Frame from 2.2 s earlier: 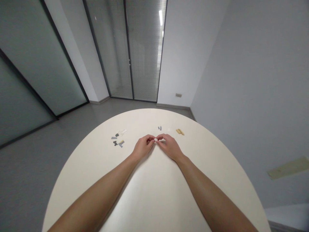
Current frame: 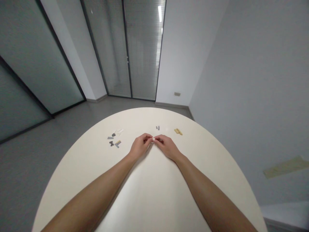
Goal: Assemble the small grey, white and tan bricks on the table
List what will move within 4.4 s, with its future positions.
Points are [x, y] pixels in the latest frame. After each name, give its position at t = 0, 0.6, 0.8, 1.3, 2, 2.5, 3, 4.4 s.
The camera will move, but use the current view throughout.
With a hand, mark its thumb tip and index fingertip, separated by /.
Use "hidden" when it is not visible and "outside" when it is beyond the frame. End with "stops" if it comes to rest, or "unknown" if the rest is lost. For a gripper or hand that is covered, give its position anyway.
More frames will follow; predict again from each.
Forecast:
small white brick: [154, 139] [153, 139] [153, 138] [154, 139] [154, 138] [153, 138] [153, 138] [167, 130]
right hand: [154, 140]/[152, 141] [155, 140]/[152, 138] [155, 140]/[153, 138] [155, 140]/[154, 139] [155, 140]/[155, 136] [155, 140]/[155, 137] [155, 140]/[155, 139] [168, 133]/[166, 129]

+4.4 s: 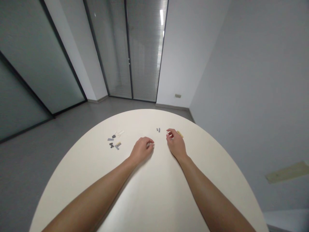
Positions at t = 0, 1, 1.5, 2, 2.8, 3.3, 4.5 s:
left hand: [152, 145]/[153, 144] [152, 145]/[154, 145] [152, 145]/[154, 145] [152, 145]/[154, 144] [152, 145]/[154, 145] [153, 145]/[154, 145] [150, 145]/[155, 135]
right hand: [168, 135]/[166, 131] [165, 138]/[167, 132] [165, 138]/[166, 132] [166, 138]/[167, 132] [166, 138]/[167, 129] [161, 141]/[159, 139] [158, 143]/[158, 140]

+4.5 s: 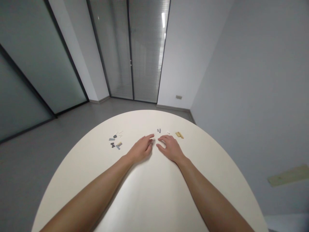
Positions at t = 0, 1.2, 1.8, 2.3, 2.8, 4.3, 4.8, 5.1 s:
left hand: [151, 145]/[156, 136] [152, 142]/[153, 141] [151, 143]/[153, 139] stops

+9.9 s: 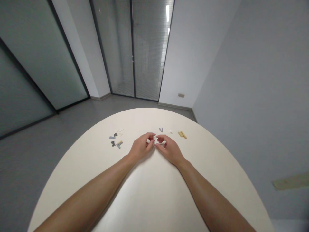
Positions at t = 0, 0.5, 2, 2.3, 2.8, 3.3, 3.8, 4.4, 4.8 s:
left hand: [153, 141]/[155, 136] [154, 141]/[156, 139] [154, 140]/[155, 141] [153, 139]/[155, 140] [153, 140]/[154, 142] [154, 141]/[155, 144] [153, 140]/[153, 145] [153, 141]/[155, 141] [154, 141]/[155, 142]

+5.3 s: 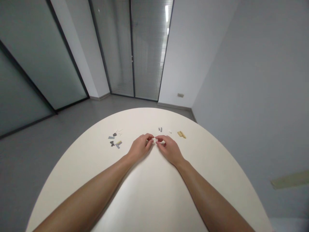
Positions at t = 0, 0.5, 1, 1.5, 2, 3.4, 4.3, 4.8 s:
flat white brick: [154, 140] [155, 139] [158, 137] [168, 138] [170, 137] [171, 135] stops
right hand: [158, 143]/[155, 139] [158, 143]/[156, 139] [161, 140]/[159, 138] [170, 139]/[167, 139] [175, 139]/[172, 139] [170, 139]/[171, 138] [161, 142]/[161, 138] [159, 143]/[159, 138]

